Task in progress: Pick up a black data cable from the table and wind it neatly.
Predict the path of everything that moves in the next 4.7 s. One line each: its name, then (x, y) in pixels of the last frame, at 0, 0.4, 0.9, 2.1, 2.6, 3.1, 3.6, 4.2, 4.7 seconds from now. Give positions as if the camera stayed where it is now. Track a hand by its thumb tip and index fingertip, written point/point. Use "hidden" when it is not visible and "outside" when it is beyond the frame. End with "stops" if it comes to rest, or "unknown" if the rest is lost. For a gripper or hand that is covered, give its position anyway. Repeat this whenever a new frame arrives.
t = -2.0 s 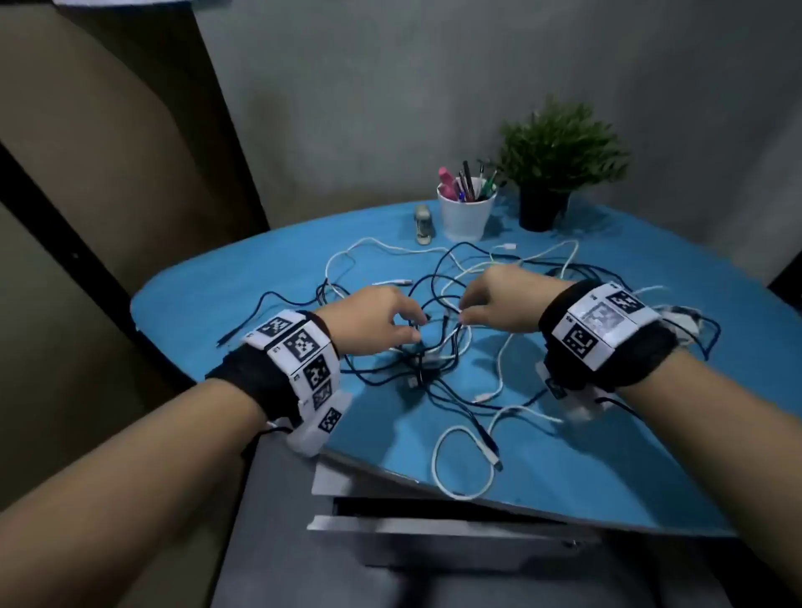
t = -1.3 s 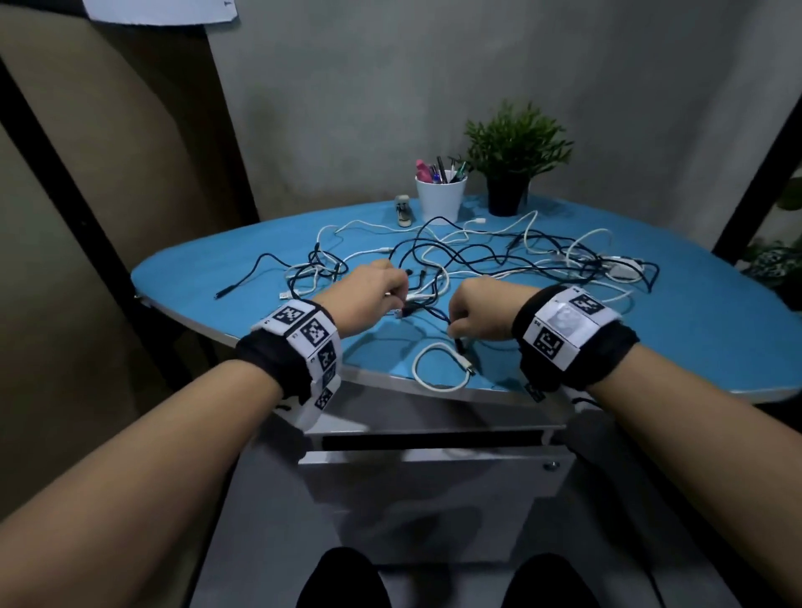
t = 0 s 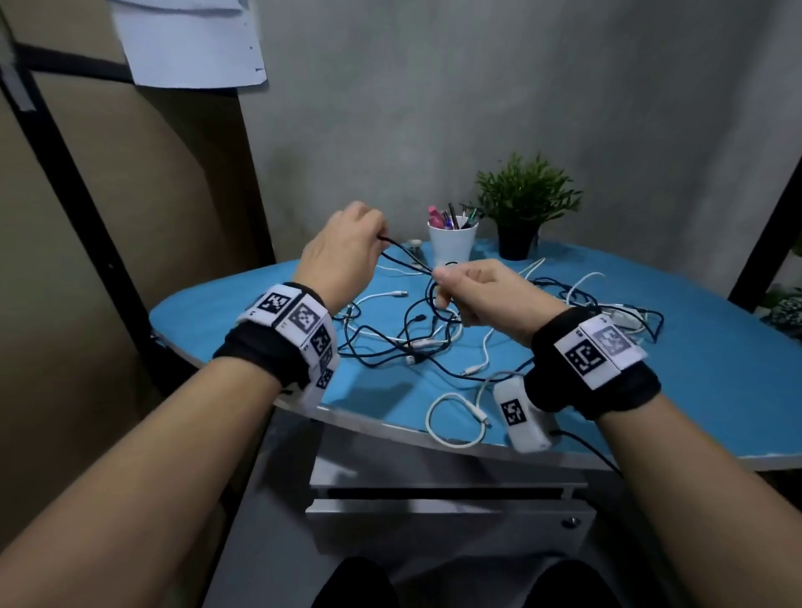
black data cable: (409, 259) (452, 262) (436, 283) (471, 294) (491, 286) (575, 201) (516, 265) (514, 252) (480, 197)
white cable: (467, 406) (467, 406) (467, 406) (517, 414) (478, 406) (470, 179) (523, 344) stops
left hand: (385, 234)/(379, 234) (434, 337)/(431, 342) (402, 268)/(402, 267) (537, 432)/(496, 415) (507, 371)/(494, 379) (386, 145)/(380, 155) (454, 256)/(445, 232) (519, 231)/(524, 215) (398, 171)/(406, 184)
right hand: (433, 261)/(438, 303) (511, 176)/(493, 190) (478, 258)/(480, 277) (543, 262)/(541, 291) (574, 254)/(569, 283) (635, 240)/(619, 254) (572, 224)/(548, 239) (539, 230)/(541, 262) (564, 248)/(562, 275)

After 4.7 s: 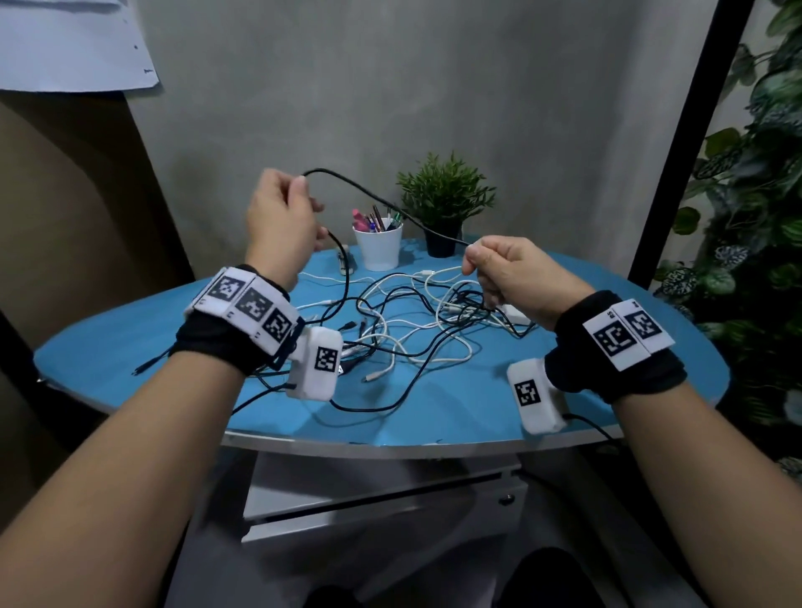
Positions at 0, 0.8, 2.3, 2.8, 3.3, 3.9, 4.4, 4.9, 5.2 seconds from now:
black data cable: (382, 201) (424, 354) (350, 284) (375, 284) (422, 332) (421, 291) (457, 249) (443, 233) (440, 246)
left hand: (297, 178)/(306, 191) (388, 400)/(401, 405) (308, 263)/(315, 260) (331, 327)/(332, 339) (396, 356)/(394, 365) (380, 290)/(383, 293) (388, 252)/(392, 256) (349, 164)/(362, 158) (319, 213)/(321, 211)
right hand: (468, 246)/(468, 272) (480, 262)/(463, 264) (382, 289)/(379, 318) (443, 254)/(437, 286) (449, 263)/(437, 283) (448, 283)/(455, 321) (502, 256)/(492, 281) (486, 260)/(484, 290) (483, 254)/(481, 281)

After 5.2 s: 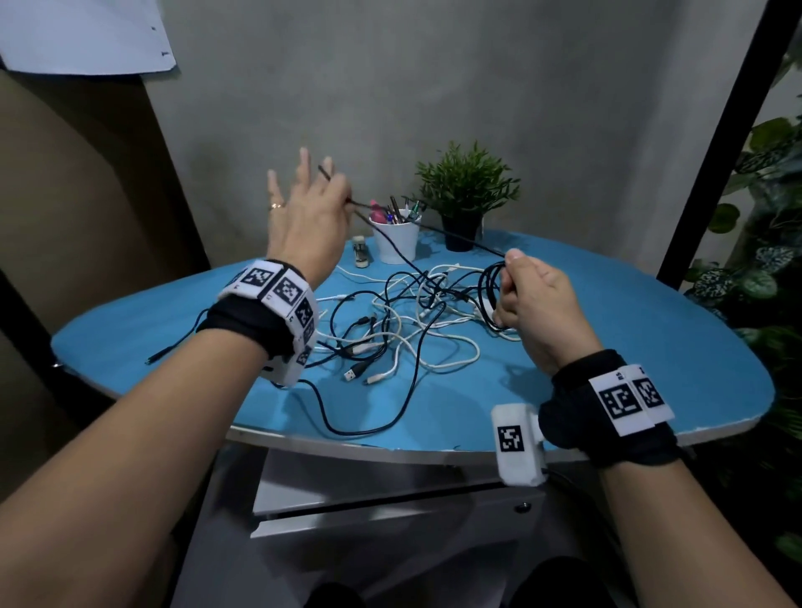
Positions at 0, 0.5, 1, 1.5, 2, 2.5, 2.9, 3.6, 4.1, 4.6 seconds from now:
black data cable: (464, 241) (462, 263) (448, 249) (465, 276) (481, 282) (504, 300) (506, 297) (487, 257) (453, 272) (359, 342)
left hand: (337, 204)/(339, 201) (299, 304)/(306, 274) (312, 128)/(321, 140) (300, 245)/(299, 248) (386, 272)/(372, 285) (449, 312)/(429, 320) (434, 223)/(439, 230) (375, 94)/(379, 87) (329, 165)/(323, 169) (332, 347)/(347, 321)
right hand: (510, 251)/(508, 280) (518, 254)/(514, 281) (505, 266)/(500, 292) (504, 269)/(500, 294) (517, 268)/(513, 292) (526, 275)/(524, 301) (527, 278)/(524, 303) (520, 269)/(515, 295) (483, 268)/(480, 296) (372, 307)/(363, 340)

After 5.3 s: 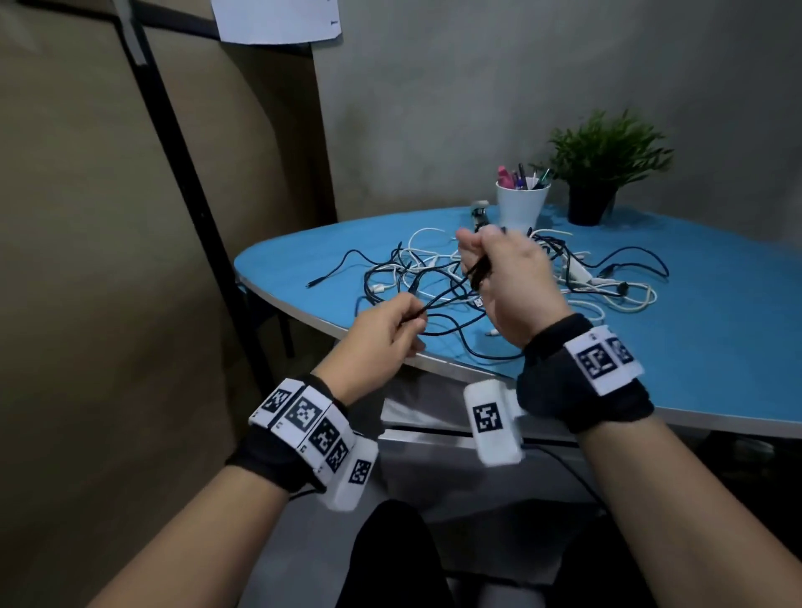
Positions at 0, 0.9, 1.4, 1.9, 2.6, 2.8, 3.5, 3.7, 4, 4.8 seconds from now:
black data cable: (466, 281) (462, 276) (505, 257) (429, 285) (488, 279) (496, 256) (455, 292) (468, 284) (482, 296) (451, 314)
left hand: (422, 318)/(425, 325) (371, 292)/(391, 267) (426, 344)/(421, 347) (387, 273)/(381, 277) (422, 369)/(418, 382) (415, 354)/(418, 343) (411, 312)/(408, 313) (420, 348)/(401, 364) (441, 392)/(417, 400) (433, 275)/(442, 280)
right hand: (483, 232)/(467, 246) (499, 239)/(485, 269) (530, 210)/(514, 217) (437, 277)/(456, 303) (508, 234)/(493, 243) (482, 257)/(476, 253) (458, 270)/(467, 304) (502, 247)/(493, 277) (492, 259)/(477, 265) (457, 273)/(459, 299)

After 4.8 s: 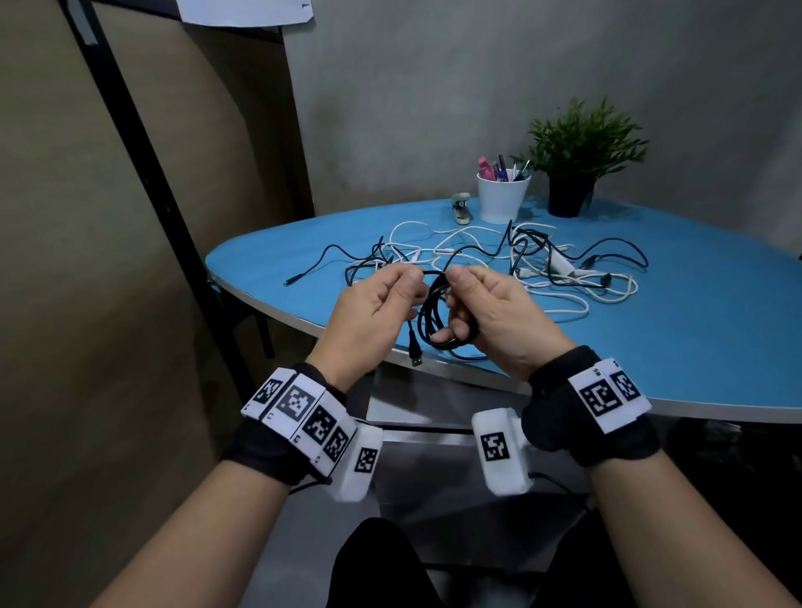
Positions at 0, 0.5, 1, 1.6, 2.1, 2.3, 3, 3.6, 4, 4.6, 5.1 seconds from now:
black data cable: (439, 311) (442, 305) (437, 304) (445, 292) (445, 279) (440, 293) (436, 292) (443, 278) (445, 290) (448, 288) (437, 293)
left hand: (420, 271)/(428, 275) (429, 296)/(429, 284) (424, 288)/(426, 271) (417, 271)/(446, 297) (405, 283)/(419, 296) (386, 256)/(404, 272) (444, 289)/(439, 286) (450, 344)/(435, 304) (439, 324)/(428, 334) (396, 252)/(398, 267) (384, 259)/(388, 262)
right hand: (445, 268)/(447, 295) (451, 274)/(435, 278) (445, 279)/(438, 287) (462, 264)/(450, 277) (465, 252)/(454, 266) (456, 264)/(448, 283) (449, 271)/(436, 285) (459, 255)/(447, 261) (457, 264)/(448, 278) (466, 266)/(454, 269) (448, 269)/(433, 267)

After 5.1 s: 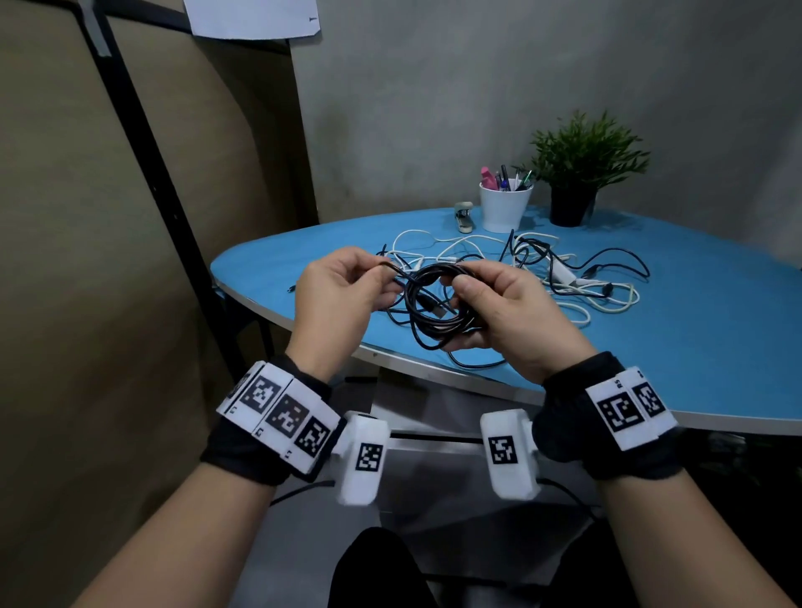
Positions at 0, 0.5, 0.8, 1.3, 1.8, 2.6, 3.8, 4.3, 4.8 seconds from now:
black data cable: (440, 302) (438, 297) (449, 287) (448, 295) (455, 287) (459, 290) (465, 277) (458, 283) (444, 285)
left hand: (388, 268)/(392, 270) (415, 280)/(420, 288) (418, 285)/(443, 289) (433, 280)/(444, 302) (446, 310)/(424, 316) (437, 285)/(430, 306) (446, 302)/(451, 296) (438, 310)/(450, 315) (421, 295)/(427, 307)
right hand: (451, 278)/(436, 276) (458, 273)/(445, 272) (464, 266)/(450, 260) (463, 269)/(451, 262) (474, 264)/(470, 256) (473, 259)/(469, 281) (487, 239)/(479, 261) (471, 243)/(460, 259) (449, 272)/(443, 276)

